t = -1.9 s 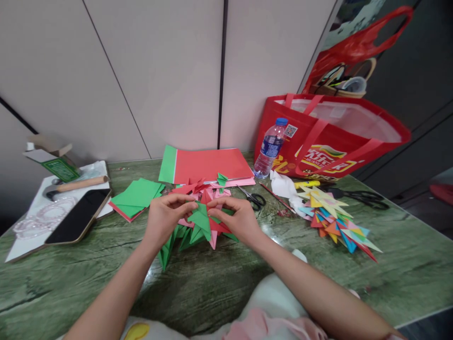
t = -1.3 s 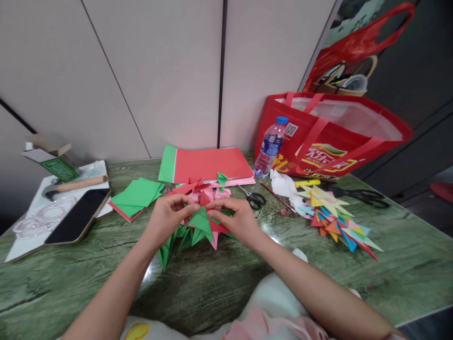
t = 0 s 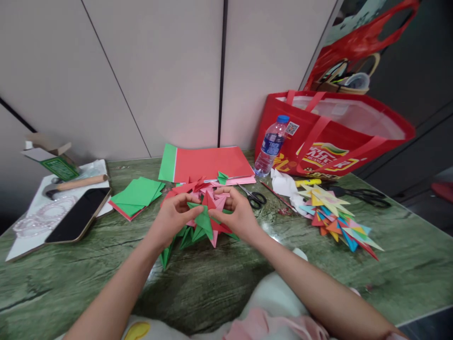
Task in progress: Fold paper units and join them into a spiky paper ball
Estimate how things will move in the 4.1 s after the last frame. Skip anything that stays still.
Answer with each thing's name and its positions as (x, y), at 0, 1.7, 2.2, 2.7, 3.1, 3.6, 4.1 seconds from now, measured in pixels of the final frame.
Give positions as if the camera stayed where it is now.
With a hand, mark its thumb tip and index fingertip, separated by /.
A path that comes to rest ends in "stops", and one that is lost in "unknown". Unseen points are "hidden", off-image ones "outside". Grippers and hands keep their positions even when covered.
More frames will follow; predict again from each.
green, red and pink spiky origami assembly: (206, 217) (218, 194) (218, 193) (218, 192) (219, 193) (222, 190) (224, 189)
left hand: (208, 208)/(201, 204) (178, 252)/(184, 250) unknown
right hand: (210, 213)/(215, 195) (220, 194)/(222, 195) (221, 193)/(223, 193) (220, 193)/(222, 194) (221, 193)/(223, 192) (225, 190)/(228, 190) (226, 189)/(229, 190)

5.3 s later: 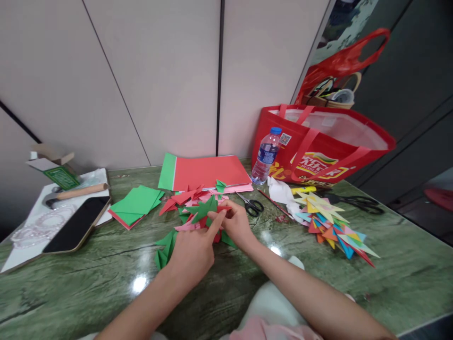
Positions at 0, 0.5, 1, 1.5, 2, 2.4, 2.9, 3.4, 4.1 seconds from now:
green, red and pink spiky origami assembly: (207, 211) (214, 205) (218, 200) (217, 201) (219, 200) (221, 199) (220, 200) (211, 209) (209, 209)
pink folded paper unit: (185, 227) (185, 227) (185, 227) (185, 227) (185, 227) (194, 230) (193, 221) (180, 198) (183, 206)
bunch of green folded paper units: (168, 248) (168, 248) (168, 248) (168, 248) (168, 248) (168, 248) (169, 261) stops
left hand: (202, 240)/(219, 212) (187, 219)/(196, 199) (176, 217)/(187, 217) (197, 219)/(207, 215) (181, 223)/(183, 224) (192, 227)/(189, 223) (193, 223)/(184, 227) (184, 201)/(183, 204) (189, 203)/(187, 206)
right hand: (208, 215)/(221, 217) (215, 207)/(222, 207) (221, 201)/(225, 202) (220, 202)/(223, 203) (221, 200)/(223, 201) (223, 199)/(224, 199) (221, 200)/(223, 199) (213, 210)/(219, 210) (211, 213)/(215, 212)

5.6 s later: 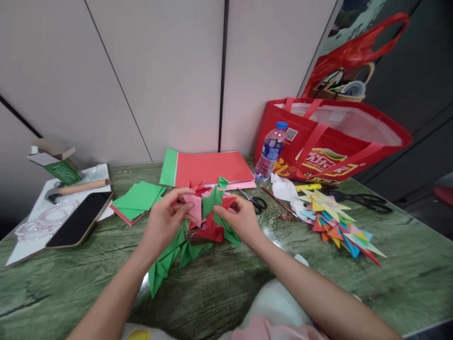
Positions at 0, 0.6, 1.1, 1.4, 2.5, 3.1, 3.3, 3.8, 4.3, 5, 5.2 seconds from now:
pink folded paper unit: (194, 209) (195, 210) (196, 212) (199, 216) (201, 220) (202, 220) stops
left hand: (197, 204)/(195, 195) (196, 205)/(195, 202) (198, 207)/(196, 204) (199, 211)/(199, 207) (200, 209)/(198, 198) (202, 209)/(197, 202) (201, 208)/(198, 200) (205, 211)/(202, 206) stops
right hand: (215, 208)/(222, 209) (215, 209)/(222, 209) (215, 208)/(222, 210) (214, 210)/(222, 211) (209, 215)/(213, 212) (209, 219)/(214, 214) (209, 220)/(214, 214) (208, 219)/(219, 219) stops

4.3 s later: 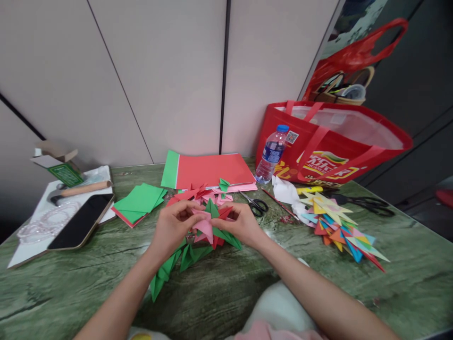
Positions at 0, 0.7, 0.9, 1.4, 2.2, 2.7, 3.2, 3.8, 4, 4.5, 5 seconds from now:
left hand: (207, 215)/(204, 210) (206, 214)/(205, 209) (204, 214)/(204, 211) (203, 213)/(200, 215) (204, 220)/(203, 218) (200, 222)/(202, 223) (206, 217)/(197, 218) (205, 216)/(207, 213) (204, 216)/(208, 213) (204, 216)/(204, 221) (206, 215)/(201, 216)

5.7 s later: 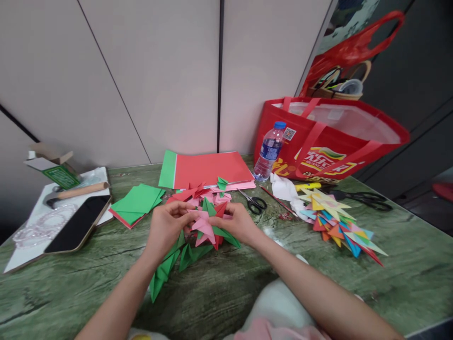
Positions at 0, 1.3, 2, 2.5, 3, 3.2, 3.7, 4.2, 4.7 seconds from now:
green, red and pink spiky origami assembly: (212, 218) (212, 218) (205, 236) (209, 222) (209, 223) (210, 224) (215, 230) (212, 220) (214, 222)
pink folded paper unit: (204, 225) (205, 222) (200, 235) (211, 214) (212, 217) (213, 218) (217, 232) (215, 210) (215, 207)
left hand: (203, 212)/(196, 211) (211, 217)/(209, 216) (210, 224)/(204, 233) (206, 215)/(208, 217) (206, 212)/(203, 222) (208, 218)/(205, 222) (211, 224)/(211, 214) (212, 219)/(203, 212) (205, 222)/(203, 222)
right hand: (208, 220)/(209, 219) (208, 219)/(214, 220) (204, 239)/(211, 233) (210, 219)/(213, 210) (213, 221)/(227, 209) (213, 223)/(225, 211) (220, 228)/(236, 217) (214, 214)/(223, 204) (215, 208)/(217, 201)

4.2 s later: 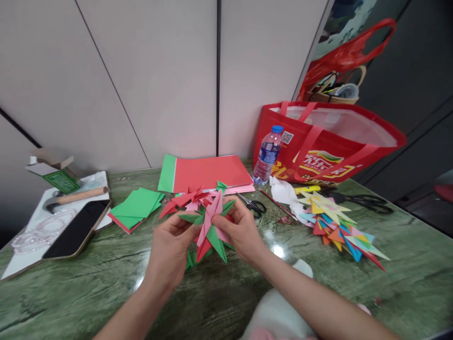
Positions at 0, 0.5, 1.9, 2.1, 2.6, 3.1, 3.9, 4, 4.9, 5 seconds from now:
pink folded paper unit: (213, 214) (213, 212) (222, 225) (220, 217) (212, 207) (209, 208) (213, 210) stops
left hand: (210, 224)/(201, 217) (204, 227)/(202, 227) (205, 223)/(214, 217) (204, 221)/(214, 219) (199, 221)/(207, 216) (197, 221)/(208, 218) (199, 217)/(194, 207) (202, 215)/(188, 201) (208, 217)/(197, 209) (208, 216)/(199, 208)
right hand: (212, 219)/(221, 208) (213, 213)/(215, 206) (216, 218)/(221, 218) (215, 216)/(221, 215) (212, 214)/(216, 207) (211, 220)/(212, 207) (211, 222)/(216, 207) (210, 222)/(216, 204) (203, 227)/(203, 215) (204, 225)/(204, 214)

